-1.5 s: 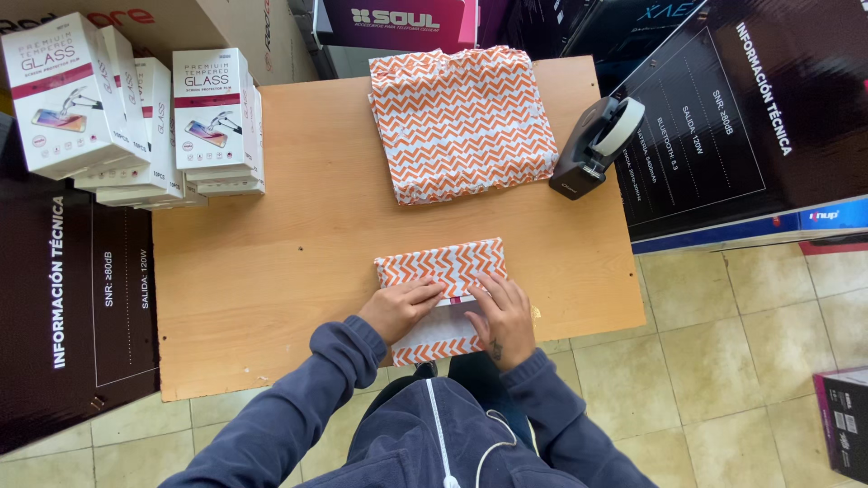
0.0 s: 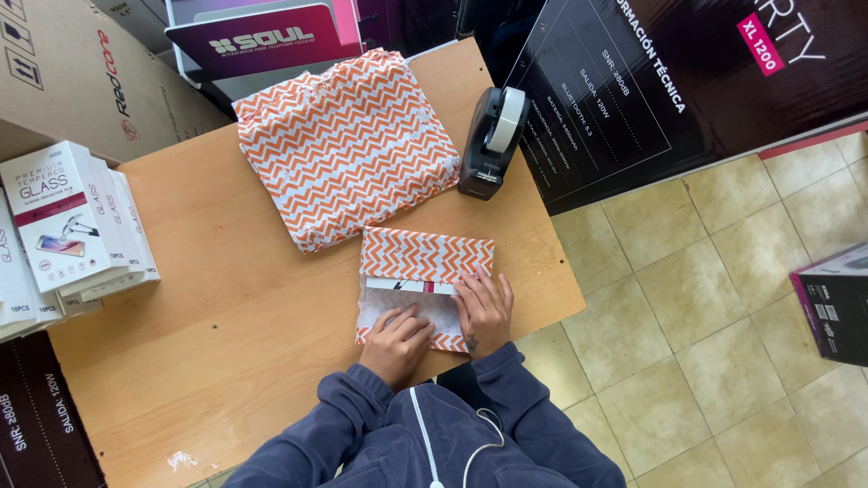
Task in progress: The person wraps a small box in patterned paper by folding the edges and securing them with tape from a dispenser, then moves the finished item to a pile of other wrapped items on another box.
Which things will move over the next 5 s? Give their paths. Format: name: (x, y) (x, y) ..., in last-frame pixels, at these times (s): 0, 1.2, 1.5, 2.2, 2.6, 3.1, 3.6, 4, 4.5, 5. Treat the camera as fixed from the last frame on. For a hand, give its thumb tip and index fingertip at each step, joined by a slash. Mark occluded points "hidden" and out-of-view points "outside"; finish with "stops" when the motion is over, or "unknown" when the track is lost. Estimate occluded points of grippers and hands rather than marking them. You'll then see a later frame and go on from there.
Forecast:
small box in orange zigzag wrapping paper: (426, 279) (446, 274) (453, 268) (444, 273) (429, 272) (430, 273) (429, 272) (430, 278) (434, 278) (440, 280)
left hand: (434, 334)/(433, 327) (487, 164)/(480, 165) (482, 174)/(478, 179) (464, 201)/(452, 203) (437, 282)/(433, 266) (432, 274)/(412, 275) (422, 269)/(406, 279) (443, 261)/(423, 246) (443, 282)/(444, 243) (426, 298)/(419, 278)
right hand: (449, 293)/(454, 282) (450, 287)/(453, 278) (454, 288)/(454, 280) (455, 288)/(453, 281) (451, 290)/(454, 280) (451, 289)/(455, 280) (428, 310)/(435, 272) (432, 322)/(438, 287) (458, 330)/(461, 325) (456, 277)/(467, 274)

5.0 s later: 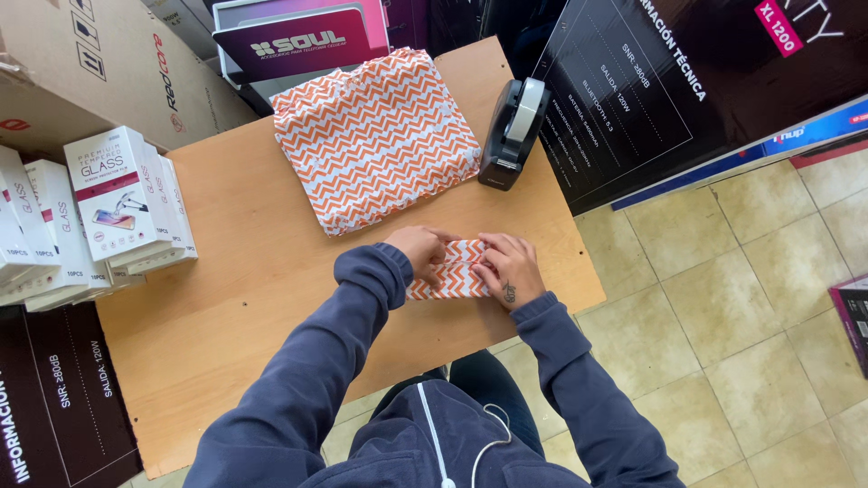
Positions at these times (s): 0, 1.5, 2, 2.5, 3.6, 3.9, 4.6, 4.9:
small box in orange zigzag wrapping paper: (456, 268) (488, 270) (494, 269) (490, 270) (488, 267) (480, 263) stops
left hand: (442, 286)/(436, 267) (498, 198)/(493, 169) (498, 157)/(495, 172) (493, 179)/(487, 194) (480, 229)/(476, 245) (476, 271)/(474, 285) (466, 270)/(455, 286) (466, 271)/(458, 287)
right hand: (471, 265)/(483, 263) (497, 297)/(493, 284) (496, 296)/(494, 283) (496, 298)/(493, 284) (498, 297)/(495, 282) (496, 296)/(494, 280) (474, 309)/(480, 270) (465, 313)/(478, 275)

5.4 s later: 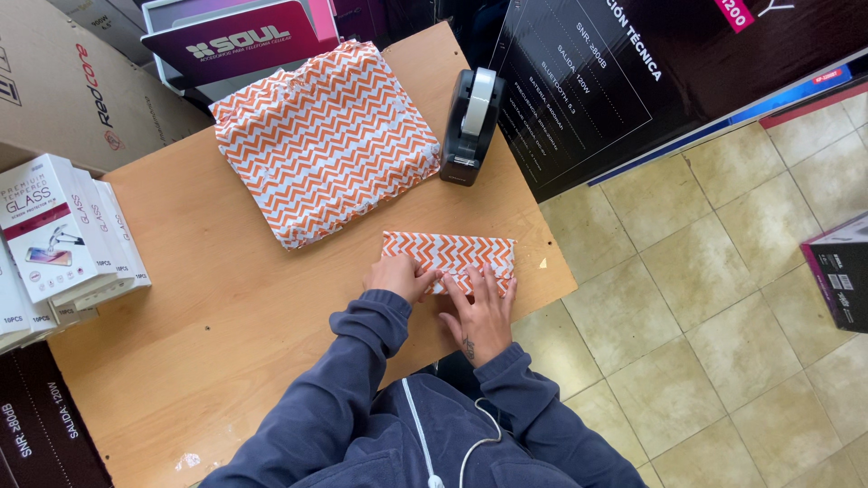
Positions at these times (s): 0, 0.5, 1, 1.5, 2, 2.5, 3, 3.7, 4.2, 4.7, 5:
small box in orange zigzag wrapping paper: (448, 264) (452, 263) (428, 302) (378, 342) (361, 376) (331, 376) (343, 395) (359, 381) (388, 386) (451, 316) (478, 288)
left hand: (433, 275)/(423, 295) (438, 300)/(464, 234) (428, 338)/(383, 257) (373, 343)/(364, 337) (353, 380)/(345, 380) (349, 402)/(337, 409) (340, 373)/(334, 373) (315, 386)/(312, 372) (343, 387)/(341, 369) (415, 307)/(420, 289) (442, 281)/(437, 258)
right hand: (438, 314)/(447, 276) (471, 319)/(469, 315) (437, 319)/(435, 290) (410, 336)/(390, 302) (404, 377)/(413, 372) (403, 372)/(414, 377) (379, 417)/(373, 403) (401, 397)/(405, 387) (435, 390)/(439, 382) (483, 343)/(488, 334) (507, 307)/(512, 296)

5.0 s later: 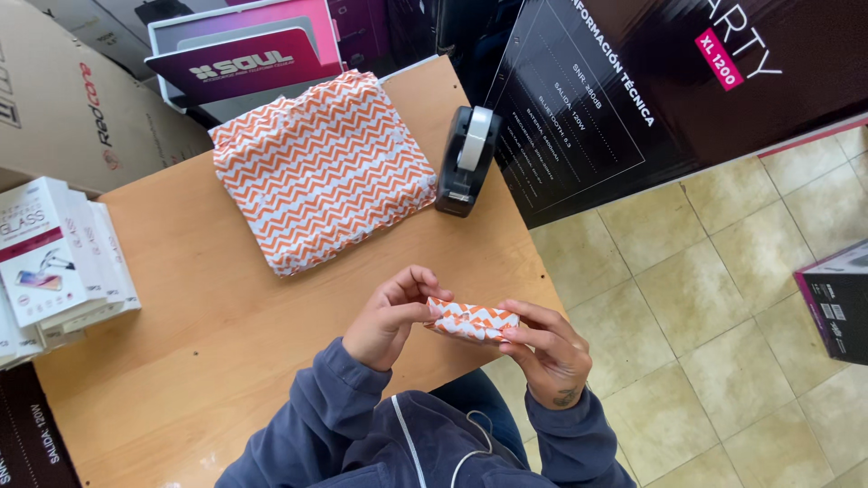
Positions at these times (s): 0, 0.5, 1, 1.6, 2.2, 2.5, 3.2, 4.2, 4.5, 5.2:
small box in orange zigzag wrapping paper: (473, 323) (495, 293) (493, 286) (497, 284) (494, 291) (468, 303) (445, 337) (432, 354) (431, 331) (442, 305)
left hand: (437, 313)/(433, 290) (443, 222)/(436, 199) (458, 187)/(455, 198) (458, 209)/(452, 212) (468, 281)/(447, 230) (480, 317)/(446, 273) (444, 328)/(424, 295) (424, 344)/(412, 312) (432, 347)/(410, 325) (434, 325)/(396, 317)
right hand: (502, 344)/(507, 333) (527, 316)/(532, 305) (523, 307)/(528, 297) (527, 306)/(532, 295) (523, 313)/(528, 300) (503, 323)/(506, 310) (484, 335)/(466, 322) (474, 352)/(463, 339) (470, 350)/(465, 335) (455, 347)/(452, 334)

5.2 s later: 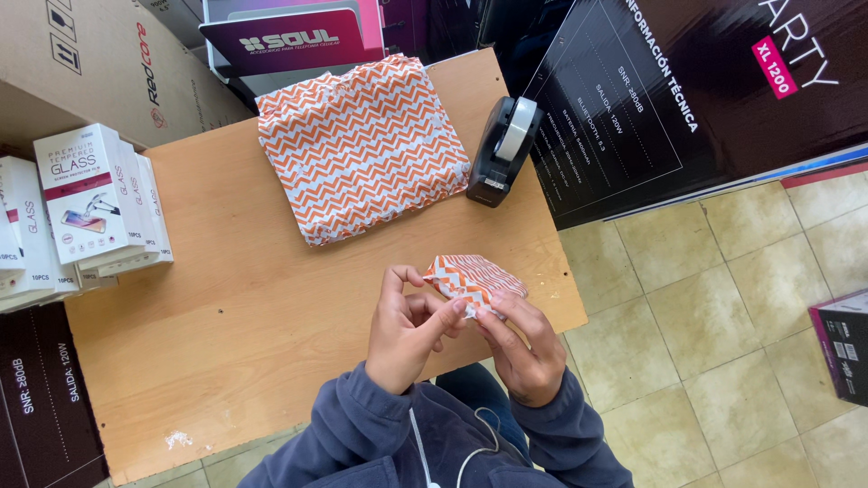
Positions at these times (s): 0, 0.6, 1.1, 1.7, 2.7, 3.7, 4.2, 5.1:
small box in orange zigzag wrapping paper: (473, 283) (470, 286) (444, 324) (419, 306) (363, 355) (386, 340) (407, 359) (478, 326)
left hand: (462, 302)/(425, 291) (464, 307)/(432, 297) (453, 328)/(453, 299) (360, 292)/(320, 259) (364, 351)/(352, 346) (349, 334)/(344, 329) (372, 364)/(371, 352) (450, 318)/(456, 306)
right hand: (482, 324)/(482, 311) (478, 340)/(493, 333) (469, 348)/(503, 279) (464, 328)/(495, 283) (397, 359)/(404, 354) (403, 366)/(402, 363) (437, 367)/(443, 357) (497, 338)/(520, 321)

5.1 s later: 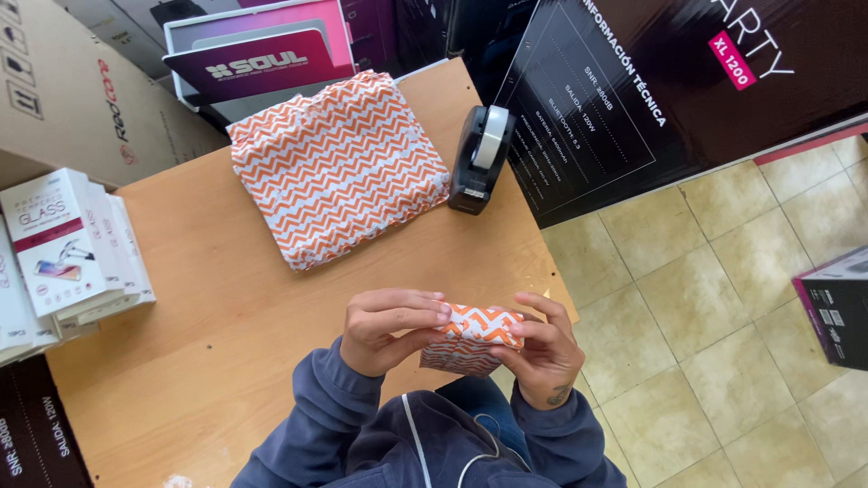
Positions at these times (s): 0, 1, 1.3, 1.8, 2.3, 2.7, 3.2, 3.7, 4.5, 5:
small box in orange zigzag wrapping paper: (471, 338) (517, 283) (518, 282) (518, 285) (513, 283) (504, 280) (511, 282) (485, 308) stops
left hand: (441, 333)/(446, 321) (473, 185)/(470, 188) (465, 192)/(466, 197) (471, 205)/(463, 207) (450, 213)/(438, 218) (469, 259)/(440, 247) (468, 283)/(432, 276) (467, 315)/(461, 285) (460, 313)/(455, 298) (466, 298)/(482, 280)
right hand: (491, 346)/(512, 328) (532, 293)/(554, 281) (532, 292)/(555, 277) (535, 296)/(555, 282) (526, 302)/(549, 291) (502, 308)/(512, 303) (507, 329)/(504, 327) (499, 329)/(523, 319) (504, 326)/(523, 308) (510, 317)/(525, 300)

